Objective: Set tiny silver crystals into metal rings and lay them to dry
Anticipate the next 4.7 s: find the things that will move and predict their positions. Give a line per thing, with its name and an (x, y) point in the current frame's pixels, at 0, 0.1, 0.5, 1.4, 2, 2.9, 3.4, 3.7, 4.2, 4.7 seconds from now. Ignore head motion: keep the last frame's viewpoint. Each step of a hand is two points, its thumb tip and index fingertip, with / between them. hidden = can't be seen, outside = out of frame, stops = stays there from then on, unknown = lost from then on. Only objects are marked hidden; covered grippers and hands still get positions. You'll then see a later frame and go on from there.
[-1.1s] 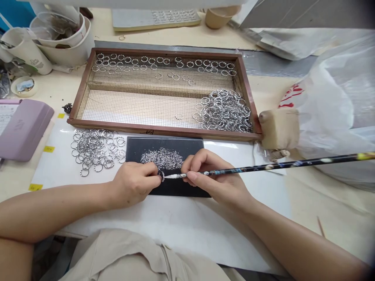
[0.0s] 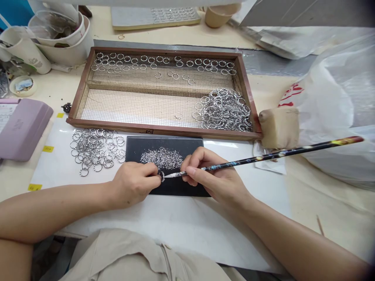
black patterned wax picker pencil: (264, 158) (267, 157) (272, 174) (271, 173) (271, 174) (271, 175) (253, 227) (251, 228) (250, 228) (246, 229)
right hand: (187, 166)/(195, 172) (188, 166)/(197, 172) (189, 172)/(199, 180) (188, 172)/(197, 179) (187, 172)/(197, 179) (187, 173)/(197, 179) (185, 189)/(197, 200) (184, 189)/(193, 200) (180, 188)/(190, 202) (184, 192)/(193, 204)

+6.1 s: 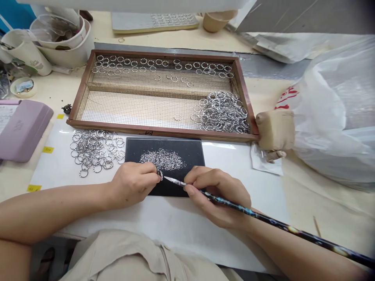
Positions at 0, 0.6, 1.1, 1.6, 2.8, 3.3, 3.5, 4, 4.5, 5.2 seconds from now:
black patterned wax picker pencil: (267, 219) (264, 220) (266, 218) (268, 206) (266, 207) (269, 193) (270, 181) (269, 179) stops
right hand: (187, 184)/(197, 194) (185, 185)/(194, 194) (186, 184)/(195, 193) (186, 180)/(198, 190) (184, 181)/(194, 189) (189, 175)/(199, 182) (188, 171)/(197, 177) (184, 171)/(195, 177) stops

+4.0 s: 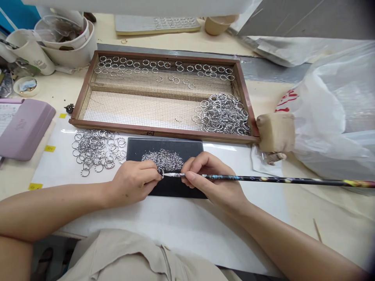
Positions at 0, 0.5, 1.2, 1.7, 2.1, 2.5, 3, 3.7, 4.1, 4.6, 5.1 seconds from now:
black patterned wax picker pencil: (270, 180) (269, 179) (269, 180) (276, 189) (313, 173) (311, 169) (283, 175) (267, 186) stops
left hand: (159, 176)/(158, 183) (159, 176)/(157, 183) (159, 176)/(158, 182) (160, 175)/(156, 183) (158, 174)/(153, 183) (158, 174)/(152, 182) (157, 173)/(152, 183) stops
right hand: (185, 171)/(196, 177) (186, 170)/(195, 176) (184, 171)/(195, 177) (196, 168)/(199, 168) (207, 155)/(221, 162) (202, 160)/(216, 163) (201, 164)/(212, 170) (189, 174)/(199, 182) stops

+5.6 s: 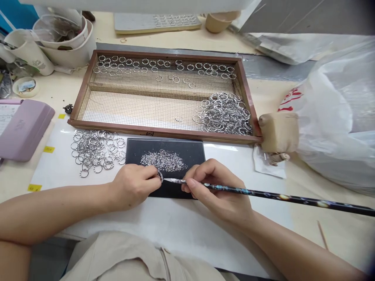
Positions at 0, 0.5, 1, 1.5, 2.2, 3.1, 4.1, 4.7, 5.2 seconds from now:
black patterned wax picker pencil: (270, 195) (269, 196) (268, 196) (318, 167) (320, 163) (210, 213) (200, 211) (317, 171) (315, 162)
right hand: (188, 179)/(198, 186) (185, 179)/(197, 186) (185, 178)/(196, 186) (212, 151)/(224, 157) (211, 153)/(221, 158) (193, 173)/(198, 172) (195, 174)/(194, 173) (215, 152)/(212, 157) (209, 154)/(214, 161)

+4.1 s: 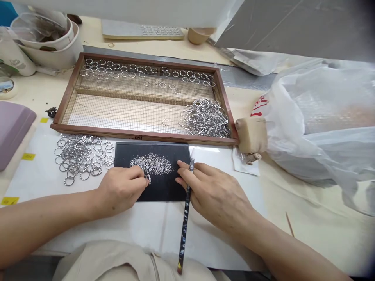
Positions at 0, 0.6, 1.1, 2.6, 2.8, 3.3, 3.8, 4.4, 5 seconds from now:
black patterned wax picker pencil: (186, 212) (279, 170) (278, 163) (241, 202) (241, 202) (241, 201) (241, 202) (263, 178) (271, 165)
right hand: (181, 176)/(181, 175) (198, 155)/(196, 160) (193, 157)/(198, 163) (174, 184)/(178, 190) (175, 184)/(177, 189) (172, 184)/(175, 189) (171, 184)/(176, 190) (188, 167)/(196, 173) (190, 165)/(198, 171)

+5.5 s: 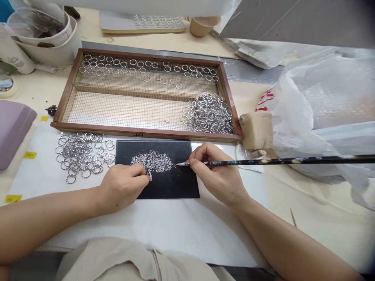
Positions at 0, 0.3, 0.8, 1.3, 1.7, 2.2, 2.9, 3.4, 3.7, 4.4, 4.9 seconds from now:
black patterned wax picker pencil: (275, 162) (275, 161) (274, 160) (273, 163) (245, 193) (244, 197) (245, 199) (253, 193) (277, 162) (276, 158) (272, 163)
right hand: (191, 160)/(201, 167) (191, 159)/(200, 167) (192, 160)/(200, 166) (191, 160)/(200, 167) (178, 178)/(184, 185) (174, 179)/(180, 185) (174, 180)/(180, 186) (182, 173)/(189, 179) (192, 160)/(204, 166) stops

